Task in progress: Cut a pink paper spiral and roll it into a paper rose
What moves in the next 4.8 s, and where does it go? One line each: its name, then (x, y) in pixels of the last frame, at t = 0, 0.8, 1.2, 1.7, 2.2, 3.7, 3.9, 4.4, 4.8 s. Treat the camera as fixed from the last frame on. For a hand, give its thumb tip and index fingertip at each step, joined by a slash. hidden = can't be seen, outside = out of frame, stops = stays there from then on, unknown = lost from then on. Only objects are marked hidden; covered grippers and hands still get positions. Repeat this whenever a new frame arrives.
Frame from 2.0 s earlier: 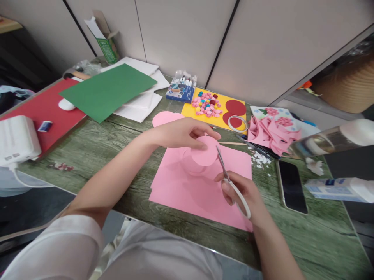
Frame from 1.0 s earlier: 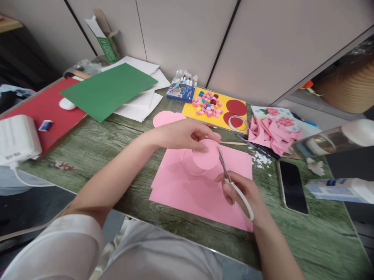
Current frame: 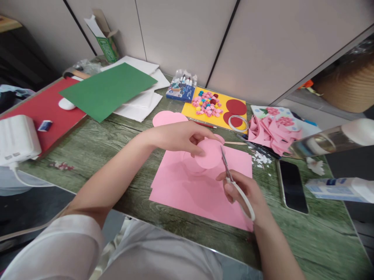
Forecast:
left hand: (202, 153)/(220, 146) (201, 151)/(219, 145) (200, 147)/(218, 141) (202, 149)/(220, 143) (202, 149)/(220, 145) (202, 152)/(226, 145) (201, 152)/(226, 145) (199, 148)/(221, 142) (200, 147)/(220, 136)

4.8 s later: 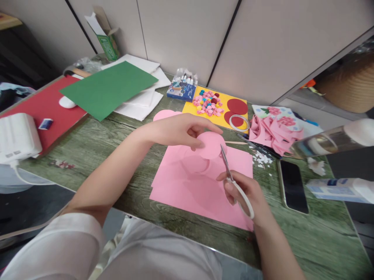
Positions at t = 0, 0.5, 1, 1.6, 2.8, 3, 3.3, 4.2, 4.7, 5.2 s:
pink paper circle with spiral strip: (209, 146) (209, 151) (204, 154) (220, 143) (218, 142) (219, 141) (219, 145) (217, 145) (216, 148) (216, 148)
left hand: (201, 146)/(221, 135) (203, 150)/(223, 142) (197, 152)/(218, 146) (208, 146)/(230, 131) (207, 143)/(226, 133) (209, 143)/(229, 128) (210, 145)/(230, 133) (207, 143)/(226, 132) (209, 145)/(226, 137) (209, 145)/(226, 137)

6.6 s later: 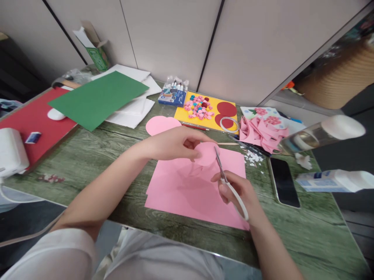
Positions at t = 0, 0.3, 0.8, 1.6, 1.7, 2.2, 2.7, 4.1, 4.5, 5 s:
pink paper circle with spiral strip: (205, 154) (205, 151) (203, 150) (203, 155) (203, 155) (200, 155) (210, 149) (197, 159) (211, 148) (208, 153)
left hand: (198, 154)/(216, 147) (197, 152)/(214, 143) (196, 149)/(210, 141) (198, 154)/(214, 148) (196, 154)/(213, 149) (195, 151)/(210, 145) (202, 151)/(216, 136) (189, 157)/(210, 150) (204, 152)/(217, 136) (203, 156)/(219, 147)
right hand: (217, 186)/(213, 182) (217, 184)/(214, 183) (216, 185)/(213, 182) (217, 187)/(212, 182) (217, 187)/(212, 182) (214, 187)/(211, 185) (219, 181)/(216, 181) (216, 193)/(213, 192) (219, 183)/(215, 180) (218, 187)/(213, 181)

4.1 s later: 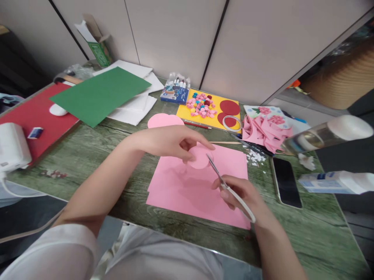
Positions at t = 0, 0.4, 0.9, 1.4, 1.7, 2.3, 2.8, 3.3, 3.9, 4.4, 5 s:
white-handled scissors: (226, 185) (232, 179) (230, 180) (230, 179) (230, 179) (231, 180) (229, 181) (226, 184) (232, 179) stops
pink paper circle with spiral strip: (200, 157) (215, 146) (212, 151) (212, 149) (212, 147) (213, 150) (210, 152) (199, 156) (219, 145) (219, 151) (214, 148)
left hand: (193, 155)/(213, 149) (207, 150)/(221, 134) (207, 154)/(223, 145) (203, 151)/(221, 142) (204, 147)/(219, 133) (205, 150)/(219, 139) (204, 152)/(219, 142) (196, 153)/(212, 149) (210, 147)/(225, 132) (209, 152)/(225, 141) (206, 147)/(221, 136)
right hand: (219, 192)/(215, 190) (222, 182)/(218, 179) (221, 185)/(215, 180) (221, 184)/(216, 181) (221, 184)/(217, 181) (223, 183)/(216, 180) (222, 185)/(215, 182) (218, 192)/(214, 191) (222, 183)/(218, 178) (224, 184)/(216, 178) (221, 185)/(215, 182)

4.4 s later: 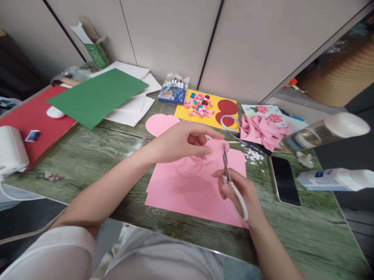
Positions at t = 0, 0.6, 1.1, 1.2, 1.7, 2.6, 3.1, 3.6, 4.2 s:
pink paper circle with spiral strip: (215, 151) (211, 148) (209, 147) (209, 148) (208, 151) (212, 144) (213, 148) stops
left hand: (206, 152)/(221, 140) (203, 147)/(217, 136) (203, 144)/(213, 137) (203, 146)/(214, 139) (204, 147)/(214, 141) (206, 145)/(216, 133) (206, 148)/(217, 138) (203, 150)/(216, 142) (204, 146)/(214, 138)

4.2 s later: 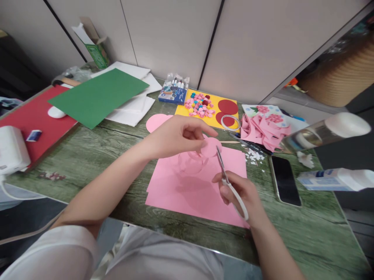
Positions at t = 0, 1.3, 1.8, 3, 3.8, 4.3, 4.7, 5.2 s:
left hand: (204, 145)/(215, 137) (199, 152)/(216, 147) (205, 151)/(222, 138) (205, 150)/(220, 143) (210, 149)/(219, 137) (208, 153)/(219, 144) (203, 152)/(214, 147) (204, 151)/(217, 141)

